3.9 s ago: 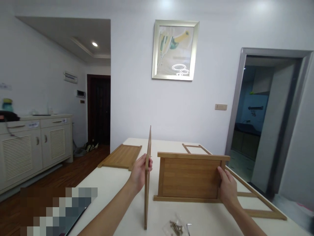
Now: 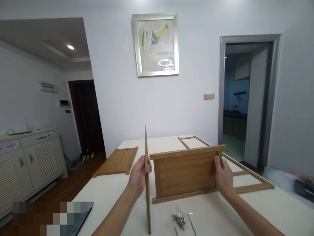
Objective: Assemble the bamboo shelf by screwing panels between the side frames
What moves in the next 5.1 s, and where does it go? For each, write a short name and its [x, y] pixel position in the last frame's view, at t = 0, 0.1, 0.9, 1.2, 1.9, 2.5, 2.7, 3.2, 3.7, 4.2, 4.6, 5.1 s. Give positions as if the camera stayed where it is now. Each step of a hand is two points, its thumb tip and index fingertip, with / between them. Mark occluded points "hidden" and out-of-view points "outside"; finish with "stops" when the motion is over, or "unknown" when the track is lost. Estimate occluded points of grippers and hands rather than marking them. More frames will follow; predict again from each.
left hand: [145, 154]/[149, 161] [145, 153]/[149, 161] [145, 155]/[145, 159] [144, 155]/[144, 160] [144, 155]/[145, 159] [146, 156]/[144, 157] [145, 156]/[144, 157] [145, 154]/[145, 153] [146, 156]/[152, 155] [145, 156]/[152, 155] [144, 154]/[147, 150] [145, 155]/[148, 153]
right hand: [216, 156]/[218, 166] [217, 156]/[218, 167] [218, 158]/[219, 168] [218, 157]/[219, 168] [217, 158]/[218, 167] [217, 158]/[218, 167] [217, 158]/[217, 167] [216, 158]/[218, 168] [210, 159]/[222, 147] [162, 163]/[165, 149] [166, 160]/[165, 151] [157, 159]/[161, 160]

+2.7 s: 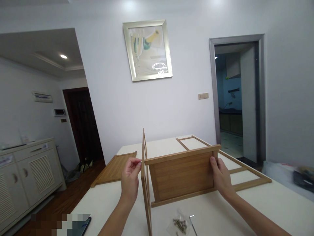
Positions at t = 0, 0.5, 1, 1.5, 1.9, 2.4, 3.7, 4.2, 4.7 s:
left hand: [141, 161]/[140, 162] [141, 159]/[141, 158] [141, 161]/[148, 159] [141, 161]/[147, 159] [140, 159]/[143, 155] [141, 160]/[144, 158] [142, 159]/[144, 163] stops
right hand: [212, 157]/[214, 165] [211, 157]/[214, 167] [205, 159]/[216, 146] [159, 167]/[161, 152] [162, 163]/[161, 154] [153, 163]/[157, 164] [152, 161]/[150, 167] stops

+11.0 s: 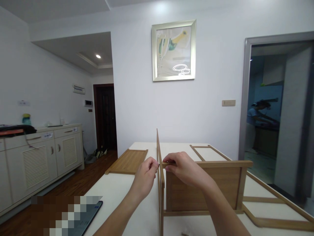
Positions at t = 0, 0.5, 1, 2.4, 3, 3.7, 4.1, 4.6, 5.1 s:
bamboo side frame: [160, 180] [160, 180] [160, 180] [160, 180] [160, 180] [160, 180] [161, 179] [162, 182] [160, 173]
left hand: [158, 160]/[157, 170] [158, 162]/[158, 168] [157, 162]/[159, 163] [158, 160]/[158, 169] [158, 161]/[158, 166] [159, 162]/[159, 165] [160, 163]/[159, 168] [162, 209]/[164, 206] [165, 215]/[165, 217]
right hand: [169, 166]/[165, 168] [169, 165]/[164, 168] [169, 165]/[164, 168] [169, 166]/[164, 168] [169, 166]/[165, 169] [169, 166]/[164, 168] [169, 166]/[165, 168] [172, 170]/[168, 161] [196, 190]/[179, 176]

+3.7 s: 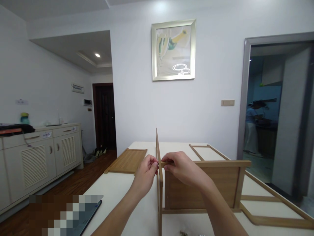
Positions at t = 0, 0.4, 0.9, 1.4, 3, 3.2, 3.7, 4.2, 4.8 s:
bamboo side frame: [159, 179] [159, 178] [161, 181] [159, 172] [158, 174] [159, 173] [154, 174] [154, 172] [156, 172]
bamboo shelf panel: [203, 186] [202, 186] [207, 187] [203, 185] [200, 184] [201, 183] [193, 184] [191, 186] [195, 184]
left hand: [158, 161]/[158, 164] [159, 162]/[158, 167] [161, 208]/[163, 204] [163, 213]/[163, 215] [153, 193]/[151, 195] [164, 206]/[161, 190] [163, 207]/[160, 200] [162, 208]/[158, 197] [163, 210]/[161, 200]
right hand: [168, 165]/[162, 167] [168, 165]/[163, 167] [171, 169]/[167, 160] [194, 188]/[178, 175] [188, 209]/[185, 211] [188, 209]/[184, 211] [189, 209]/[185, 211] [191, 215]/[186, 213] [188, 211]/[184, 212]

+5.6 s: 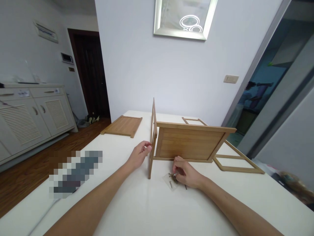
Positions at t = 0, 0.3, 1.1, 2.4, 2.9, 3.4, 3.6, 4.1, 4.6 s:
left hand: [151, 147]/[152, 146] [152, 149]/[153, 151] [152, 151]/[150, 151] [150, 153]/[147, 155] [153, 155]/[150, 157] [153, 156]/[151, 156] [153, 156]/[150, 157] [153, 156]/[151, 157] [147, 158]/[149, 159]
right hand: [179, 175]/[175, 175] [178, 176]/[176, 178] [170, 160]/[169, 164] [162, 161]/[155, 155] [162, 161]/[157, 154] [158, 158]/[156, 155] [159, 160]/[158, 160] [160, 161]/[156, 158] unknown

